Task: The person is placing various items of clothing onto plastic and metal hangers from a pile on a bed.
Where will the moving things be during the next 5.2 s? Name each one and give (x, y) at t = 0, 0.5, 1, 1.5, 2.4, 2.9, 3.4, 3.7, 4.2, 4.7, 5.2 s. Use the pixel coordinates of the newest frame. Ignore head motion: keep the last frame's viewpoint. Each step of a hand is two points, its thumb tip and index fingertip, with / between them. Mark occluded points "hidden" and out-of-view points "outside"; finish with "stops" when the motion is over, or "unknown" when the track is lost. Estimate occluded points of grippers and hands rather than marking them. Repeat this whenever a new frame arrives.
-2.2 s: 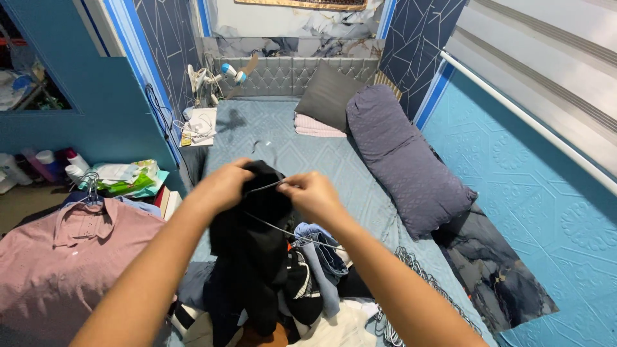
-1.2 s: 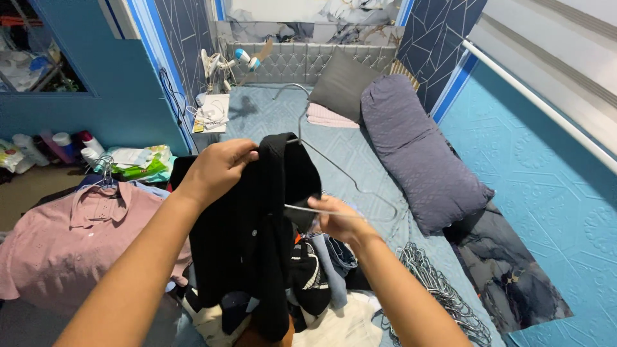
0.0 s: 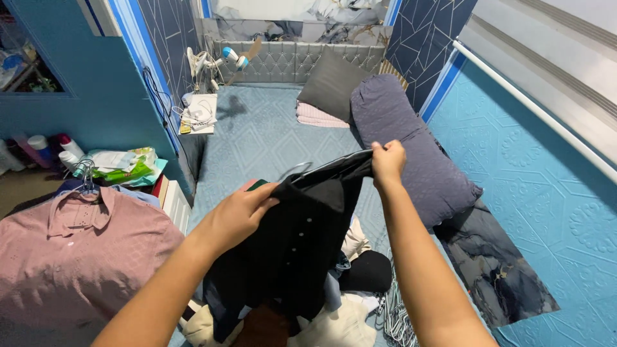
black button-up shirt: (284, 241) (281, 237) (274, 245) (261, 242) (271, 251) (280, 263) (282, 267) (283, 259) (290, 248) (271, 239) (164, 247)
silver metal hanger: (299, 175) (284, 160) (280, 181) (246, 174) (277, 191) (300, 200) (293, 208) (294, 188) (280, 180) (281, 163) (97, 182)
left hand: (275, 200)/(283, 183) (246, 197)/(252, 184) (237, 218)/(260, 178) (218, 197)/(223, 167) (266, 198)/(260, 200) (293, 200)/(304, 196) (295, 207)/(301, 203) (294, 183)/(295, 191) (256, 193)/(257, 178) (214, 210)/(217, 199) (69, 212)/(37, 197)
right hand: (373, 143)/(379, 150) (365, 134)/(372, 143) (349, 149)/(353, 152) (336, 146)/(335, 147) (354, 172)/(350, 165) (354, 174)/(358, 176) (377, 175)/(379, 176) (330, 210)/(344, 223) (349, 184)/(347, 175) (336, 177)/(333, 173) (207, 185)/(202, 182)

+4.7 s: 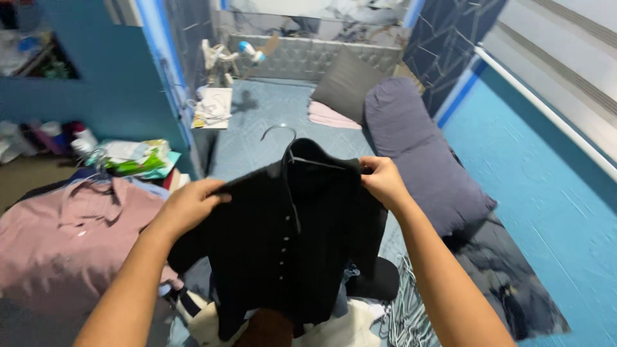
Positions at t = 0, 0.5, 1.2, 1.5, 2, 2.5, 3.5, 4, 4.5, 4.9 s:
black button-up shirt: (281, 236) (109, 242) (34, 231) (41, 225) (36, 205) (81, 209) (189, 244) stops
silver metal hanger: (297, 160) (116, 168) (54, 188) (77, 202) (18, 179) (96, 177) stops
black V-neck vest with white trim: hidden (311, 279) (311, 279) (311, 279) (311, 279) (311, 279) (327, 244) (337, 254) (326, 244) (328, 244)
left hand: (228, 204)/(230, 193) (84, 198)/(54, 181) (58, 189)/(24, 180) (125, 212)/(95, 218) (82, 176)/(59, 175) (141, 209)/(112, 198) (283, 244)/(284, 248) (307, 243)/(309, 247) (329, 264)/(311, 255) (319, 258)/(314, 260)
right hand: (352, 178)/(350, 173) (222, 178)/(217, 175) (120, 205)/(120, 187) (225, 214)/(228, 214) (244, 203)/(243, 205) (267, 219)/(267, 221) (352, 238)/(355, 231) (386, 271)/(377, 272) (415, 316)/(413, 314) (402, 304)/(402, 301)

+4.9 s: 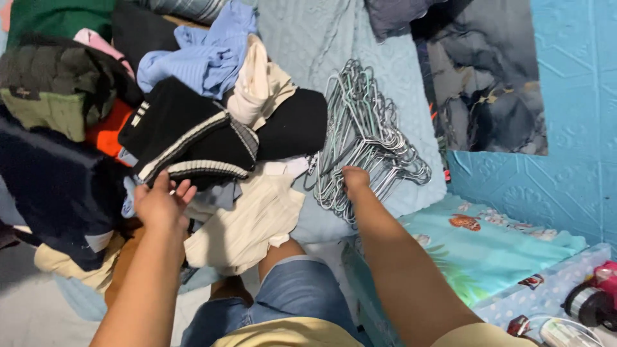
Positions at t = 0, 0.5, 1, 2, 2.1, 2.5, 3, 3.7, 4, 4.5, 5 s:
black V-neck vest with white trim: (191, 135) (185, 154) (131, 264) (128, 225) (123, 213) (106, 243) (44, 315) outside outside (47, 274) outside
white wire hanger: (357, 173) (377, 156) (91, 176) (257, 242) (191, 237) outside (18, 303) outside outside hidden outside
left hand: (165, 173)/(160, 175) (121, 153)/(128, 150) (119, 235)/(110, 205) outside outside outside outside outside outside unknown
right hand: (340, 172)/(342, 166) (381, 169)/(388, 149) (133, 219)/(166, 202) (282, 306)/(319, 225) (282, 340)/(262, 273) outside (154, 337)/(130, 312) (124, 280)/(105, 263) (309, 139)/(294, 135) (209, 122)/(210, 106) (24, 147)/(17, 105)

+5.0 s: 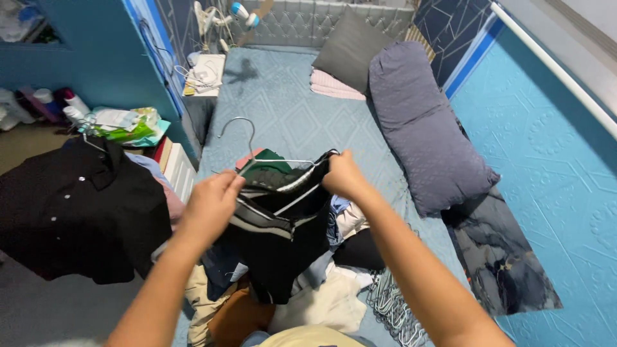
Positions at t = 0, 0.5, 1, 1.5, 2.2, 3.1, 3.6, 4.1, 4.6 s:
black V-neck vest with white trim: (275, 236) (269, 229) (247, 208) (224, 220) (225, 225) (108, 255) (139, 217) (81, 228) (115, 235)
white wire hanger: (258, 183) (240, 174) (201, 128) (213, 152) (189, 145) (89, 163) (109, 154) (83, 165) (83, 165)
left hand: (242, 180)/(238, 182) (216, 172)/(215, 174) (143, 175)/(87, 159) (129, 181)/(122, 174) (190, 236)/(145, 221) (6, 291)/(10, 289) (93, 208)/(72, 196) (125, 203)/(89, 194) (200, 212)/(179, 192)
right hand: (333, 176)/(330, 167) (315, 167)/(308, 158) (279, 123)/(272, 110) (219, 142)/(215, 145) (174, 118)/(167, 119) (68, 140)/(56, 130) (93, 135)/(95, 110) (219, 165)/(222, 158) (313, 220)/(311, 218)

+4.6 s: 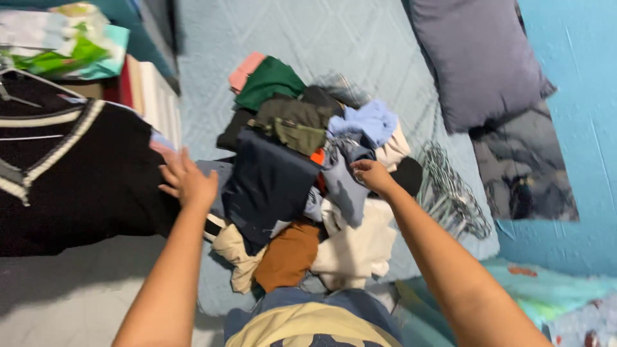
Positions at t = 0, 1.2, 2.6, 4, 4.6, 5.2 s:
cream knit top: (355, 251) (360, 236) (437, 293) (387, 272) (372, 277) (371, 305)
left hand: (216, 173)/(182, 148) (294, 230)/(289, 225) (381, 226)/(388, 222) (367, 241)/(348, 224) (345, 235)/(350, 234) (353, 228)/(347, 203)
right hand: (354, 172)/(350, 168) (362, 245)/(356, 241) (490, 269)/(470, 246) (379, 258)/(395, 238) (429, 251)/(427, 235) (387, 239)/(395, 235)

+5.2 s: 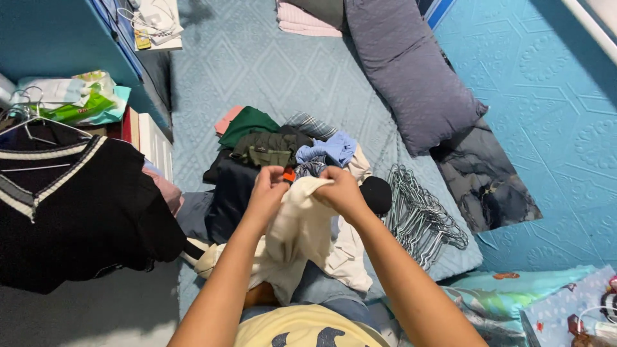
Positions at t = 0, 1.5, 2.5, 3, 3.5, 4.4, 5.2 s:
cream knit top: (297, 231) (356, 199) (357, 186) (351, 185) (350, 202) (351, 220) (368, 223)
black wire hanger: hidden hidden hidden (400, 201) (435, 172) (389, 184) (401, 147)
left hand: (286, 187)/(279, 170) (340, 183)/(351, 183) (344, 179)/(339, 162) (338, 181)/(329, 165) (327, 194)/(326, 171) (338, 178)/(348, 153) (386, 142)/(377, 134)
right hand: (313, 190)/(320, 187) (437, 163)/(432, 153) (389, 205)/(385, 200) (393, 202)/(393, 198) (441, 173)/(441, 170) (427, 185)/(421, 181) (394, 187)/(386, 173)

